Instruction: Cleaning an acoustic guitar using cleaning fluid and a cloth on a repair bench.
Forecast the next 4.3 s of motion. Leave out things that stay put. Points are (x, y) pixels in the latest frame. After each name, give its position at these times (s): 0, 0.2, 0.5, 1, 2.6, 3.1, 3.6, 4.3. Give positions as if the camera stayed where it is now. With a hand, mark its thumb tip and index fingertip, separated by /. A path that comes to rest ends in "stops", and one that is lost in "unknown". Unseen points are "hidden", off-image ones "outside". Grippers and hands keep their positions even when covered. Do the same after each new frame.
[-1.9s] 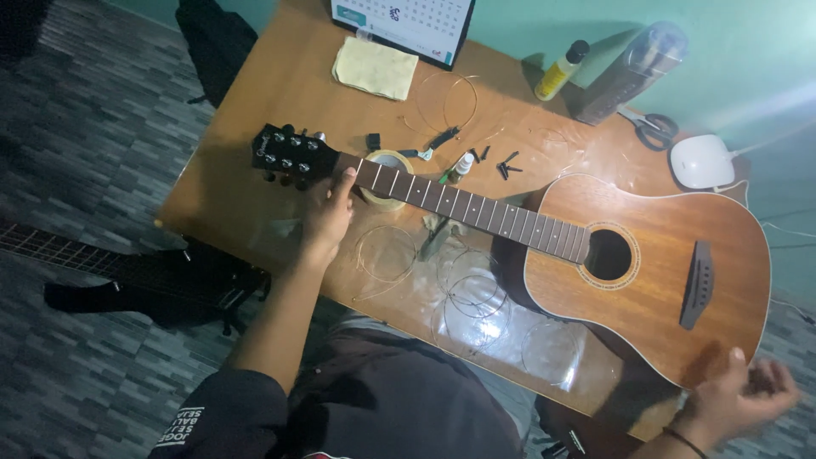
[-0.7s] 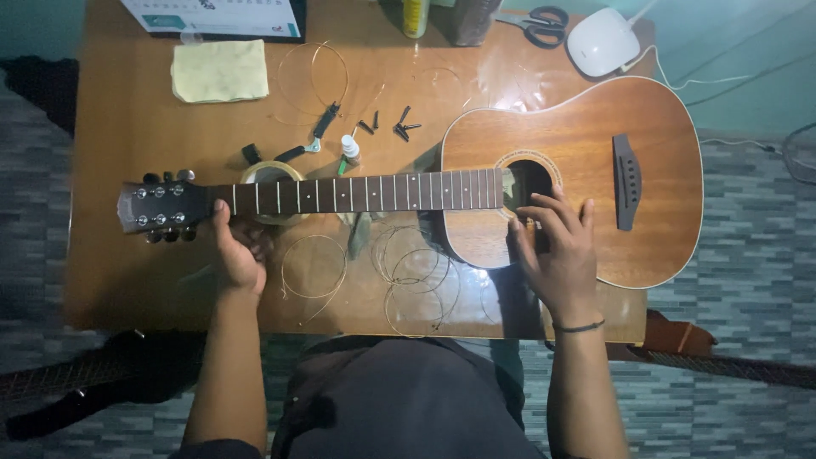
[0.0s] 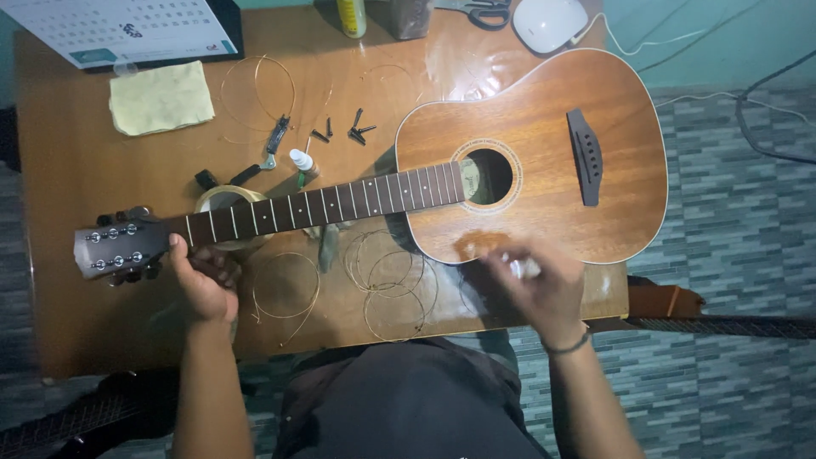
wooden acoustic guitar: (459, 181) (458, 181) (460, 182) (459, 183) (509, 207) (483, 231) (469, 197) (385, 262)
left hand: (171, 222)/(210, 229) (176, 237)/(183, 210) (176, 240)/(214, 271) (162, 247)/(194, 220) (147, 272)/(157, 213) (86, 246)/(126, 241) (68, 215)/(113, 220) (169, 233)/(156, 235)
right hand: (482, 257)/(491, 252) (460, 425)/(397, 399) (440, 408)/(394, 371) (717, 218)/(725, 231) unknown

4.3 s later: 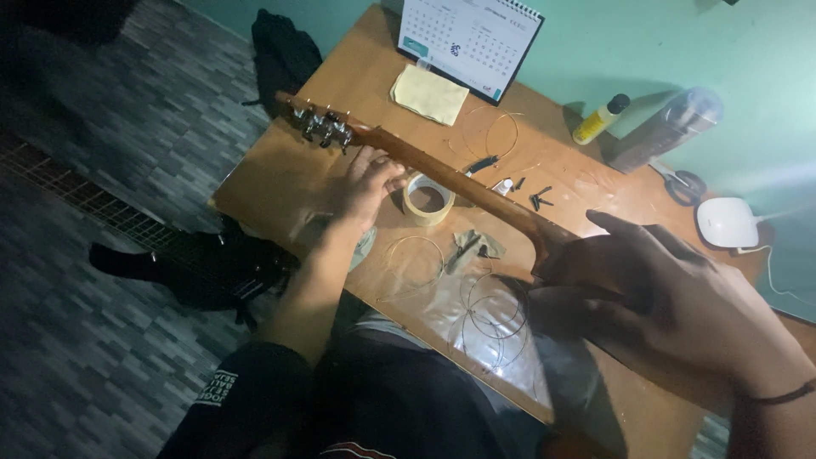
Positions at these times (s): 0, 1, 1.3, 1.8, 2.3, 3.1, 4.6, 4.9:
wooden acoustic guitar: (599, 274) (590, 257) (580, 247) (573, 239) (589, 242) (596, 246) stops
roll of masking tape: (428, 199) (365, 162) (355, 155) (358, 150) (359, 145) stops
small spray bottle with white top: (501, 189) (501, 189) (501, 189) (501, 189) (501, 189) (501, 189) (484, 201) (476, 198)
left hand: (398, 164)/(386, 160) (384, 181)/(338, 144) (377, 173)/(333, 140) (376, 171)/(333, 148) (378, 166)/(338, 138) (340, 194)/(332, 195) (500, 213)/(466, 213) (505, 206)/(492, 203)
right hand: (594, 309)/(597, 217) (576, 282)/(535, 266) (509, 284)/(537, 315) (546, 247)/(523, 279) (582, 265)/(596, 171) (609, 326)/(636, 328) (554, 371)/(552, 372) (554, 381)/(551, 381)

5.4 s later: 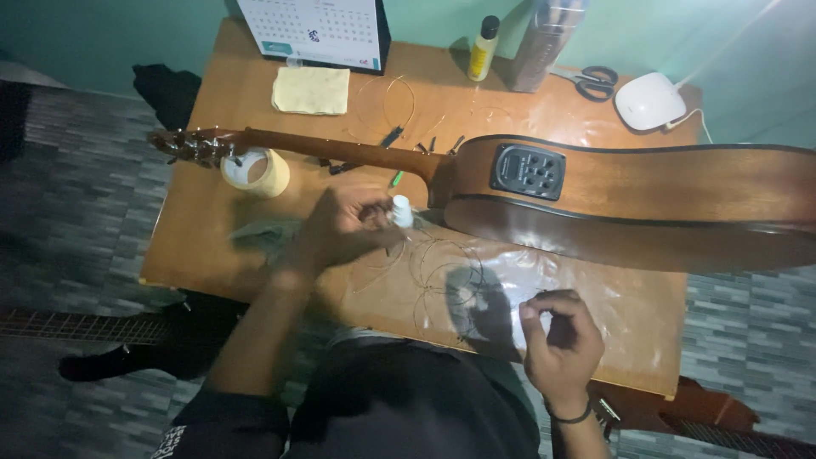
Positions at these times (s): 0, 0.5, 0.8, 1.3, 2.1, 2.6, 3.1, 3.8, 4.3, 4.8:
small spray bottle with white top: (400, 214) (521, 314) (533, 348) (646, 321) (627, 304) (676, 327) (762, 354) outside (791, 315) (664, 322)
left hand: (410, 236)/(388, 234) (539, 339)/(493, 304) (547, 380)/(533, 345) (523, 434)/(521, 383) (499, 438)/(498, 405) (505, 433)/(504, 409) (555, 433)/(565, 411) (543, 434)/(561, 364) (559, 440)/(560, 361) (536, 430)/(556, 348)
right hand: (528, 305)/(531, 308) (556, 318)/(494, 297) (567, 351)/(502, 326) (682, 312)/(635, 340) (656, 296)/(618, 328) (722, 329)/(657, 346) outside/(737, 368) outside outside/(789, 342) (694, 312)/(657, 334)

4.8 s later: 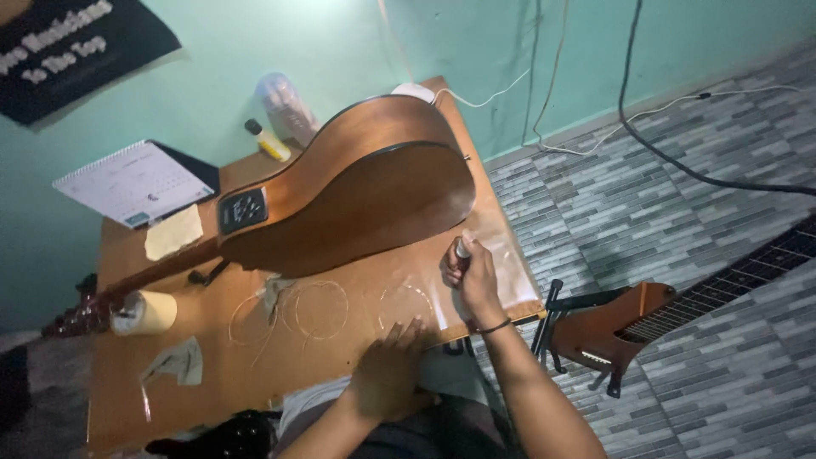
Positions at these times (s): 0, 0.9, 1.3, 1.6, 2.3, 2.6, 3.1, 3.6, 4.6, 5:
small spray bottle with white top: (462, 252) (320, 317) (292, 317) (302, 287) (331, 271) (301, 275) (255, 281) (216, 287) (473, 147) (486, 215)
left hand: (437, 404)/(423, 323) (339, 454)/(349, 439) (284, 389)/(285, 394) (261, 378)/(261, 381) (336, 416)/(325, 416) (319, 429)/(312, 428) (328, 437)/(331, 423) (311, 450)/(315, 433) (398, 429)/(396, 425) (431, 423)/(426, 416)
right hand: (466, 233)/(457, 265) (323, 299)/(320, 329) (291, 299)/(289, 325) (303, 267)/(300, 295) (323, 244)/(334, 273) (224, 231)/(272, 267) (198, 263)/(259, 299) (188, 287)/(252, 306) (464, 141)/(452, 133) (485, 191)/(488, 223)

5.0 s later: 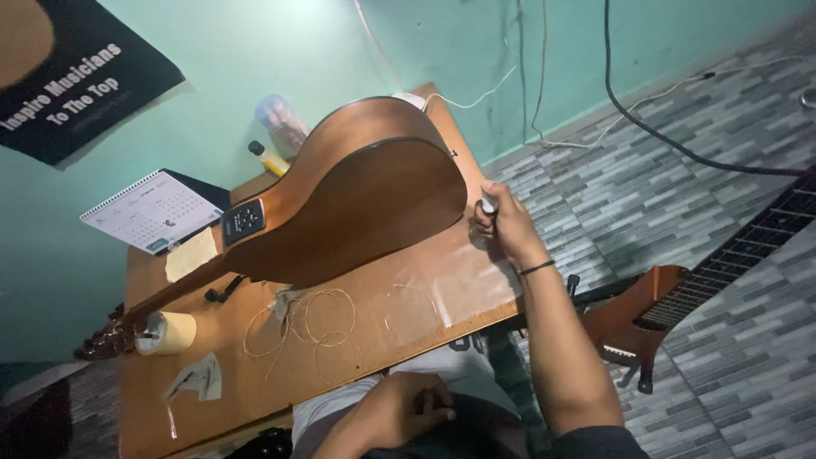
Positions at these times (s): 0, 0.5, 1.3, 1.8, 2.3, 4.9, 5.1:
small spray bottle with white top: (488, 208) (494, 197) (248, 372) (209, 340) (231, 299) hidden hidden
left hand: (451, 418)/(446, 412) (426, 429)/(424, 423) (246, 384)/(242, 373) (183, 345)/(241, 337) (226, 288)/(247, 306) (69, 375)/(119, 369) (106, 362)/(145, 362)
right hand: (485, 184)/(491, 216) (496, 171)/(501, 216) (256, 376)/(255, 375) (459, 257)/(454, 275) (453, 278)/(461, 297) unknown

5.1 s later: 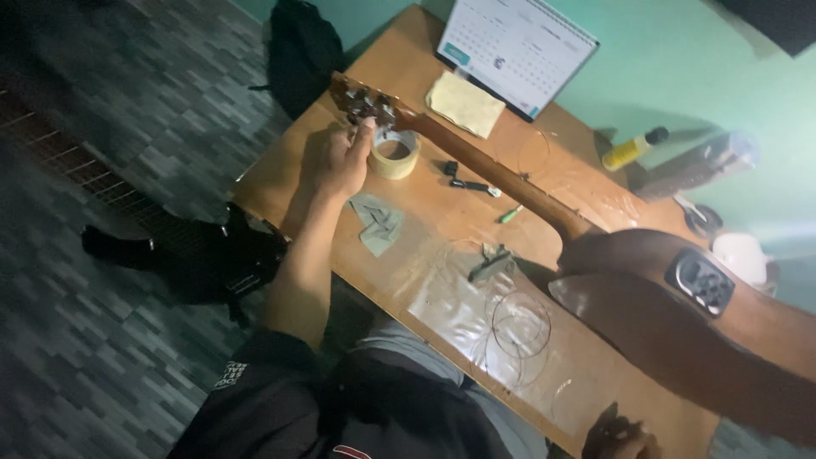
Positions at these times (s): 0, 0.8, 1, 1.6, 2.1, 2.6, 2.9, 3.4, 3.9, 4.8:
wooden acoustic guitar: (631, 280) (631, 280) (631, 280) (631, 280) (631, 280) (631, 280) (631, 280) (631, 280) (644, 263) (656, 270)
small olive-grey cloth: (492, 264) (496, 245) (490, 242) (529, 324) (595, 364) (657, 420) (657, 420) (732, 303) (730, 278) (755, 291)
left hand: (368, 123)/(372, 151) (445, 199)/(438, 186) (445, 201)/(438, 185) (482, 245)/(469, 208) (602, 376)/(582, 366) (668, 414)/(659, 425) (646, 408)/(649, 405) (708, 290)/(727, 252) (621, 277)/(665, 220) (657, 299)/(674, 221)
right hand: (622, 407)/(620, 433) (495, 269)/(489, 251) (495, 260)/(484, 253) (538, 324)/(545, 318) (586, 382)/(599, 385) (641, 426)/(646, 387) (659, 448)/(680, 421) (777, 329)/(813, 319) (654, 278)/(712, 235) (633, 316)/(748, 286)

